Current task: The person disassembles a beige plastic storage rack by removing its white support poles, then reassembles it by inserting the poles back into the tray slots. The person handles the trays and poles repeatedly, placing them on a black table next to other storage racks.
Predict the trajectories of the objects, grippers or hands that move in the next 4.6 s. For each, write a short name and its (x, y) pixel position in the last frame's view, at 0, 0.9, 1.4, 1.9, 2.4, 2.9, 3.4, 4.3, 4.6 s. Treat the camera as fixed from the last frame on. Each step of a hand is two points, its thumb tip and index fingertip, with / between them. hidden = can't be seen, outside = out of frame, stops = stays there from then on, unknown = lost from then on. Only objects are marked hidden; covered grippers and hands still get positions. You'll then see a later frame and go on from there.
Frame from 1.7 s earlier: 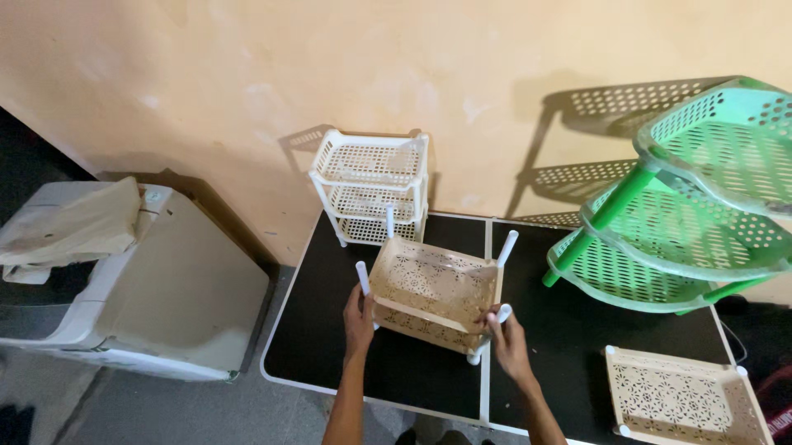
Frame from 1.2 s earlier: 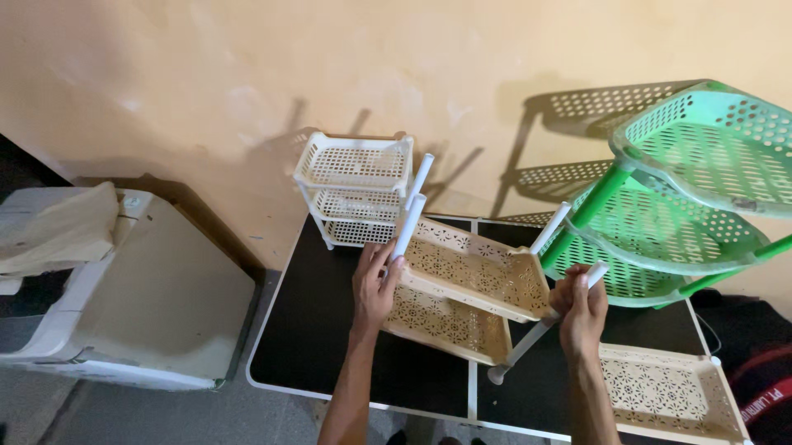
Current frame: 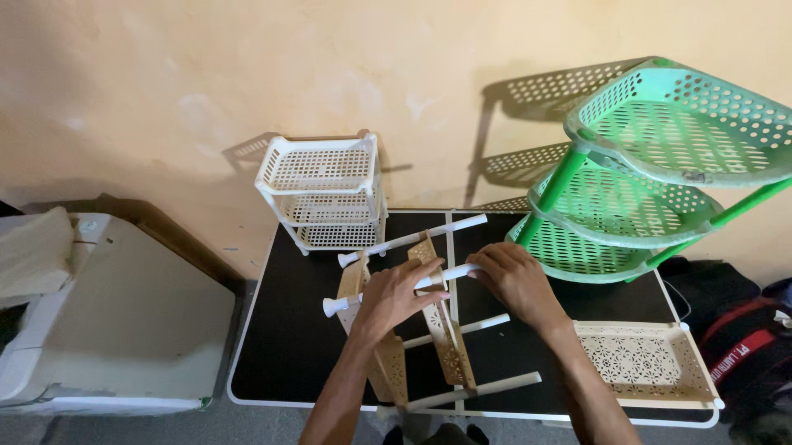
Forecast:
beige two-tier plastic rack: (415, 324) (394, 290) (409, 293) (414, 281) (412, 286) (404, 280) (399, 285) (388, 286) (388, 286)
white support pole: (468, 269) (470, 286) (479, 277) (516, 265) (520, 280) (492, 288) (473, 295) (451, 282) (447, 269)
white support pole: (458, 225) (464, 214) (421, 198) (370, 192) (360, 206) (350, 212) (341, 228) stops
white support pole: (507, 383) (474, 357) (504, 334) (508, 298) (497, 296) (472, 303) (460, 309) hidden hidden
left hand: (448, 299)/(440, 261) (441, 305)/(441, 271) (404, 290)/(393, 262) (368, 290)/(350, 264) (358, 290)/(343, 271) (349, 294)/(335, 275) (345, 304)/(332, 289) (429, 273)/(452, 284) (447, 274)/(451, 259)
right hand: (472, 276)/(472, 259) (453, 297)/(451, 274) (473, 287)/(476, 270) (506, 272)/(509, 256) (504, 279)/(515, 264) (482, 290)/(486, 275) (464, 299)/(467, 287) (436, 293)/(427, 257) (464, 302)/(435, 267)

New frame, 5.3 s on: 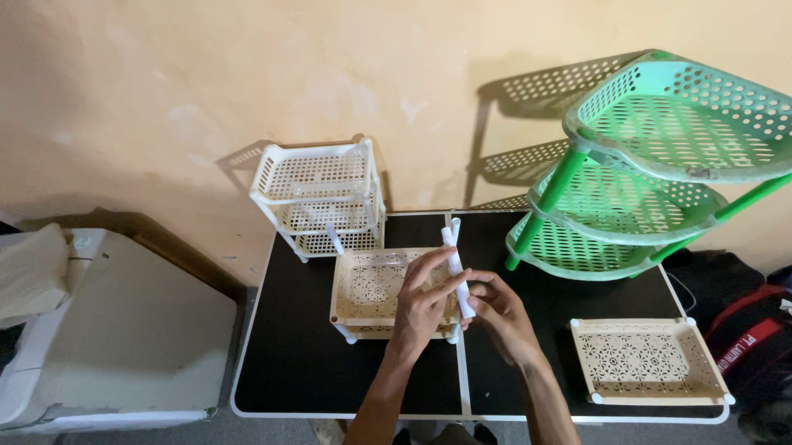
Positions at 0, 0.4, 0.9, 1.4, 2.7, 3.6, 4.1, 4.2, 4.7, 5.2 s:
white support pole: (458, 273) (454, 277) (506, 290) (587, 319) (546, 359) (544, 360) (546, 372) stops
left hand: (452, 282)/(465, 270) (451, 277)/(449, 260) (514, 286)/(510, 270) (603, 319)/(598, 309) (562, 354)/(554, 350) (558, 356)/(549, 352) (572, 307)/(571, 295) (582, 292)/(581, 278) (452, 269)/(450, 253) (311, 273)/(308, 264)
right hand: (470, 300)/(464, 278) (459, 311)/(457, 282) (515, 310)/(515, 294) (604, 332)/(611, 322) (563, 364)/(564, 361) (560, 363)/(569, 349) (575, 316)/(582, 298) (583, 297)/(589, 279) (498, 261)/(500, 237) (356, 265)/(354, 241)

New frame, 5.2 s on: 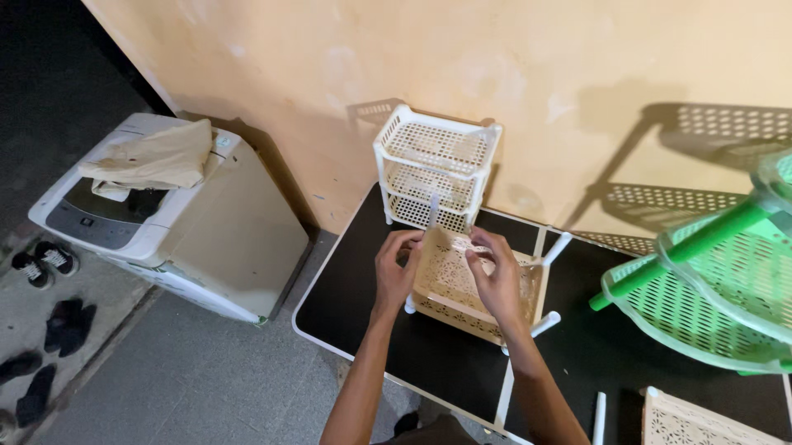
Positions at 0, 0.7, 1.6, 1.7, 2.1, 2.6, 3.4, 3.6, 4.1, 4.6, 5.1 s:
beige two-tier plastic rack: (470, 282) (487, 294) (520, 301) (519, 308) (482, 335) (460, 293) (466, 298) (487, 299) (492, 305) (495, 304) (485, 304)
white support pole: (434, 208) (438, 223) (593, 251) (609, 275) (601, 300) (579, 313) (562, 312) (583, 307) (625, 353) (615, 349) (580, 363)
white support pole: (543, 325) (558, 338) (652, 396) (634, 386) (563, 341) (578, 326) (603, 302) (609, 296) (623, 310) (623, 328) (574, 346)
left hand: (419, 244)/(420, 234) (435, 238)/(433, 226) (536, 277)/(529, 216) (544, 295)/(544, 226) (551, 326)/(543, 280) (532, 330)/(526, 293) (505, 325)/(501, 285) (465, 296)/(463, 268) (416, 281)/(425, 262) (434, 252)/(437, 247) (435, 247)/(434, 241)
right hand: (466, 252)/(472, 229) (435, 228)/(438, 222) (564, 255)/(564, 238) (575, 276)/(576, 255) (577, 303)/(583, 279) (538, 321)/(545, 300) (543, 322)/(542, 307) (568, 307)/(558, 292) (597, 329)/(627, 328) (594, 337)/(600, 331) (557, 347)/(565, 346)

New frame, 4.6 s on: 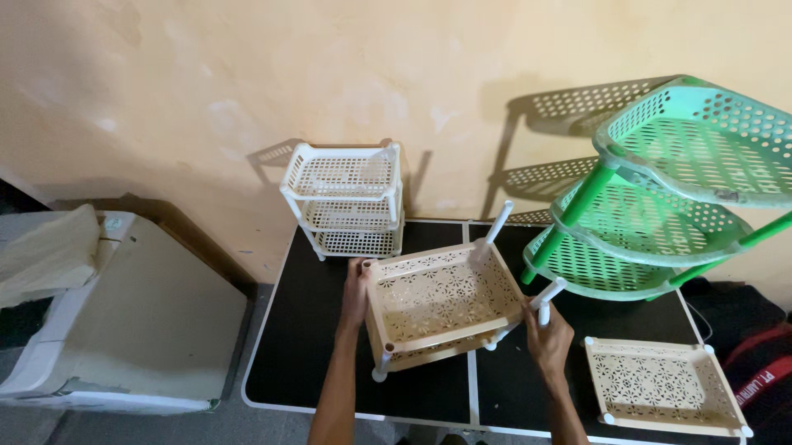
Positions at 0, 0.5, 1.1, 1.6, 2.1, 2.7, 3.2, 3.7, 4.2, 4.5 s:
beige two-tier plastic rack: (439, 303) (432, 306) (424, 301) stops
white support pole: (544, 313) (522, 335) (546, 354) (491, 280) (477, 270) (487, 282) (501, 309) (609, 335) (570, 354) (555, 368)
white support pole: (548, 292) (516, 320) (496, 323) stops
left hand: (368, 270)/(370, 264) (371, 265)/(368, 259) (370, 272)/(361, 259) (477, 308)/(477, 287) (460, 263)/(466, 249) (463, 287)/(461, 272) (508, 315)/(504, 294) (626, 330)/(625, 316) (582, 345)/(580, 339) (568, 357)/(563, 355)
right hand: (525, 307)/(529, 300) (500, 326)/(506, 323) (531, 339)/(526, 333) (506, 273)/(487, 267) (498, 309)/(481, 285) (515, 282)/(518, 268) (510, 292)/(513, 275) (628, 315)/(631, 303) (592, 341)/(594, 332) (576, 355)/(579, 345)

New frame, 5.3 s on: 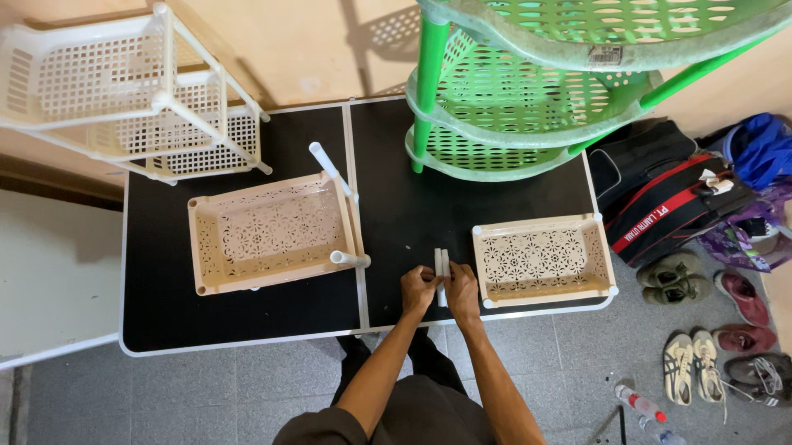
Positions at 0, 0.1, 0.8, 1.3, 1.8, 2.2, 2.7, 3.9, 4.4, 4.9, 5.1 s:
beige two-tier plastic rack: (273, 234) (273, 234) (273, 234) (273, 234) (273, 234) (273, 234) (278, 235) (257, 292) (230, 292) (222, 280) (219, 278)
white support pole: (345, 258) (345, 258) (345, 258) (345, 258) (345, 258) (345, 258) (352, 254) (285, 208) (313, 255) (311, 267) (307, 262)
left hand: (443, 275)/(433, 272) (443, 276)/(434, 272) (440, 263)/(436, 260) (381, 242)/(374, 216) (155, 261)/(141, 245) (217, 265)/(208, 250) (340, 284)/(323, 269) (219, 309)/(197, 267) (261, 326)/(235, 279) (253, 334)/(225, 291) (245, 335)/(224, 288)
right hand: (447, 275)/(452, 262) (446, 274)/(452, 260) (445, 266)/(453, 249) (429, 207)/(439, 173) (250, 242)/(244, 208) (266, 255)/(260, 220) (321, 287)/(319, 268) (215, 254)/(229, 222) (208, 339)/(216, 302) (229, 331)/(230, 297) (236, 322)/(247, 287)

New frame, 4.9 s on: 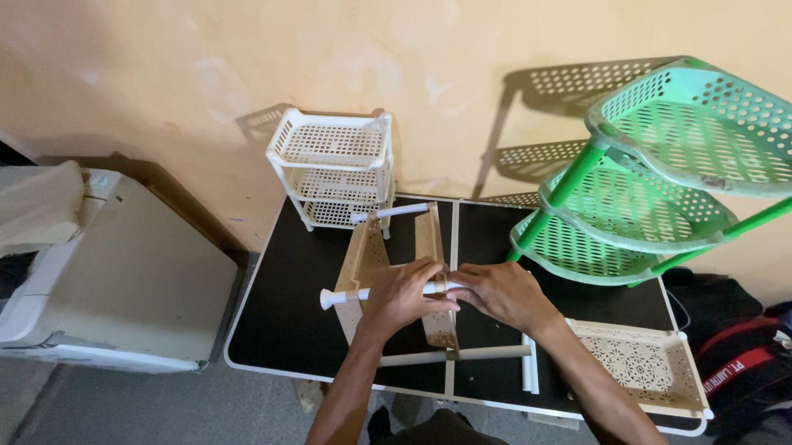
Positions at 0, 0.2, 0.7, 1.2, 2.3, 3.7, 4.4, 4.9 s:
beige two-tier plastic rack: (401, 282) (400, 279) (416, 263) (429, 267) (404, 274) (391, 277) stops
white support pole: (476, 283) (472, 280) (537, 270) (476, 288) (358, 295) (533, 270) (590, 332) (538, 343)
left hand: (456, 310)/(441, 274) (451, 308)/(440, 272) (383, 270)/(372, 249) (373, 252)/(377, 240) (335, 244)/(336, 234) (545, 264)/(538, 227) (581, 323)/(575, 302) (552, 342)/(548, 336)
right hand: (451, 297)/(447, 277) (455, 293)/(459, 274) (507, 278)/(498, 262) (451, 297)/(451, 284) (343, 309)/(348, 284) (533, 307)/(525, 280) (622, 335)/(628, 324) (554, 328)/(559, 322)

